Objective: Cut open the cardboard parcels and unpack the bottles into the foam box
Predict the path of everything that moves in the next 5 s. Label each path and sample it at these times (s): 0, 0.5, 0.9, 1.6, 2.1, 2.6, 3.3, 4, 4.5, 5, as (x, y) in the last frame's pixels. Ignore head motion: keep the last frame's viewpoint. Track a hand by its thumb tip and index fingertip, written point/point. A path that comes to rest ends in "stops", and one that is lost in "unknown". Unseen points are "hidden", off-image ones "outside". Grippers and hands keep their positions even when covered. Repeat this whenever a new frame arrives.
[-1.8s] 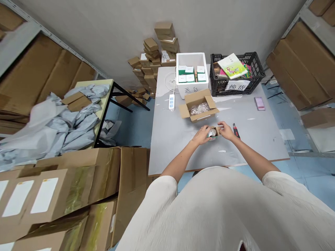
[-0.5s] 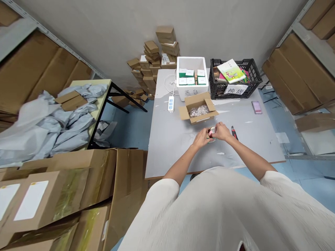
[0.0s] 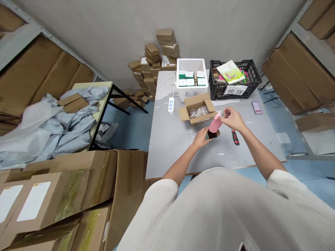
pink bottle with silver cap: (216, 123) (218, 117) (214, 117) (201, 110) (201, 111) (203, 109) (204, 114) (208, 114) (214, 118) (218, 116)
left hand: (211, 140)/(211, 128) (213, 137)/(209, 124) (217, 126)/(211, 115) (201, 111)/(203, 111) (204, 109)/(199, 110) (201, 109)/(200, 108) unknown
right hand: (220, 119)/(223, 113) (222, 112)/(226, 107) (215, 107)/(220, 107) (210, 118)/(205, 121) (204, 126)/(210, 116) (213, 117)/(207, 117) (209, 122)/(212, 109) (216, 116)/(215, 108) (210, 123)/(214, 109) (217, 118)/(221, 106)

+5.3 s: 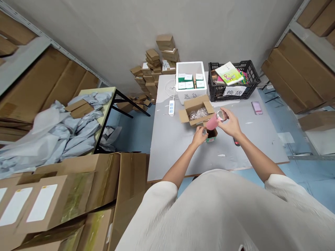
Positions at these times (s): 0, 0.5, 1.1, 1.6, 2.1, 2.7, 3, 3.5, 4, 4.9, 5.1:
pink bottle with silver cap: (215, 121) (214, 127) (211, 132) (210, 133) hidden hidden hidden hidden hidden hidden hidden
small green and white product box: (211, 135) (210, 136) (208, 134) (208, 135) (210, 134) (210, 133) (210, 133) (210, 134) (211, 133) (212, 133) (214, 123)
left hand: (207, 135)/(208, 129) (203, 136)/(205, 131) (203, 137)/(205, 131) (203, 137)/(204, 130) (206, 134)/(204, 128) (204, 134)/(207, 130) (209, 137)/(208, 131) (209, 137)/(209, 133) (211, 135)/(207, 128) (199, 134)/(202, 132) (195, 130)/(198, 129)
right hand: (217, 121)/(219, 108) (216, 126)/(216, 117) (210, 134)/(210, 127) (210, 134)/(210, 127) (215, 133)/(215, 128) (217, 132)/(214, 128) (214, 135)/(212, 129) (216, 135)/(213, 131) (216, 136)/(213, 131) (215, 136)/(215, 129) (218, 125)/(220, 117)

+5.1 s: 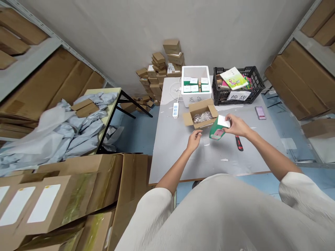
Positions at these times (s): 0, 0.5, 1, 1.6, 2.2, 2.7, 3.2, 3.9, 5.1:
small green and white product box: (220, 127) (218, 91) (207, 66) (203, 78) (202, 80) (204, 76) stops
open cardboard box with bubble wrap: (202, 115) (202, 115) (201, 118) (202, 122) (202, 122) (201, 119) (203, 121) (238, 119) (278, 142)
left hand: (200, 133)/(203, 132) (195, 126)/(198, 124) (198, 125)/(200, 122) (199, 130)/(200, 123) (198, 129)/(199, 123) (192, 125)/(183, 120) unknown
right hand: (223, 129)/(225, 121) (222, 94)/(226, 84) (206, 67)/(210, 58) (202, 79)/(203, 73) (202, 83)/(203, 80) (213, 113)/(213, 112) (213, 126)/(213, 121) (254, 129)/(254, 125) unknown

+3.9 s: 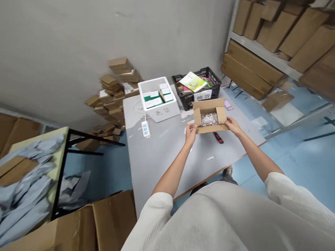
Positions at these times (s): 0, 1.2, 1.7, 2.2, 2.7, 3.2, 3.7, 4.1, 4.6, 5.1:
open cardboard box with bubble wrap: (210, 116) (252, 123) (252, 123) (252, 123) hidden hidden hidden hidden hidden hidden
left hand: (196, 126)/(194, 124) (253, 108)/(251, 102) (248, 110)/(246, 105) (230, 121)/(225, 115) (194, 161)/(189, 156) (158, 210)/(148, 207) outside outside outside (181, 243)/(176, 247)

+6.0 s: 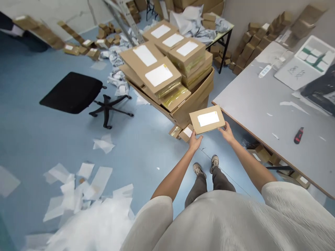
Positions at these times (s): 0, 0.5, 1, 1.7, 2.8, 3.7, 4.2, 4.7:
taped cardboard parcel with long white label: (207, 120) (252, 111) (269, 104) stops
taped cardboard parcel with white label: (187, 133) (187, 133) (187, 133) (187, 133) (187, 133) (201, 115) (233, 102) (237, 99)
left hand: (202, 136)/(198, 128) (239, 124)/(238, 117) (254, 113)/(253, 105) (203, 130)/(198, 124) (187, 141)/(185, 139) (198, 129)/(193, 124) (223, 113)/(221, 107) (224, 104)/(222, 99)
right hand: (218, 127)/(222, 120) (258, 122)/(261, 119) (271, 117)/(274, 115) (215, 125)/(214, 118) (193, 134)/(194, 131) (211, 120)/(214, 115) (240, 109)/(242, 107) (243, 111)/(244, 107)

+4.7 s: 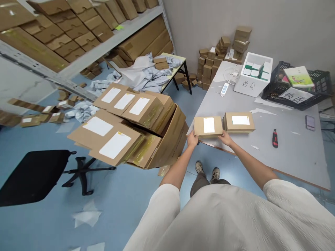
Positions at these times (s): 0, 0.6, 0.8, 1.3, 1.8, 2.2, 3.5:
taped cardboard parcel with long white label: (239, 122) (238, 122) (238, 121) (238, 116) (236, 112) (229, 110) (248, 115)
taped cardboard parcel with white label: (208, 126) (207, 121) (207, 118) (211, 111) (214, 108) (212, 105) (214, 103)
left hand: (198, 135)/(195, 130) (212, 130)/(206, 121) (214, 126)/(206, 115) (213, 122)/(212, 108) (216, 123)/(219, 114) (213, 119)/(216, 110) (239, 124)/(234, 115)
right hand: (218, 136)/(218, 130) (227, 128)/(231, 123) (228, 125)/(235, 120) (233, 128)/(235, 114) (233, 122)/(240, 114) (226, 119)/(233, 112) (252, 118)/(255, 113)

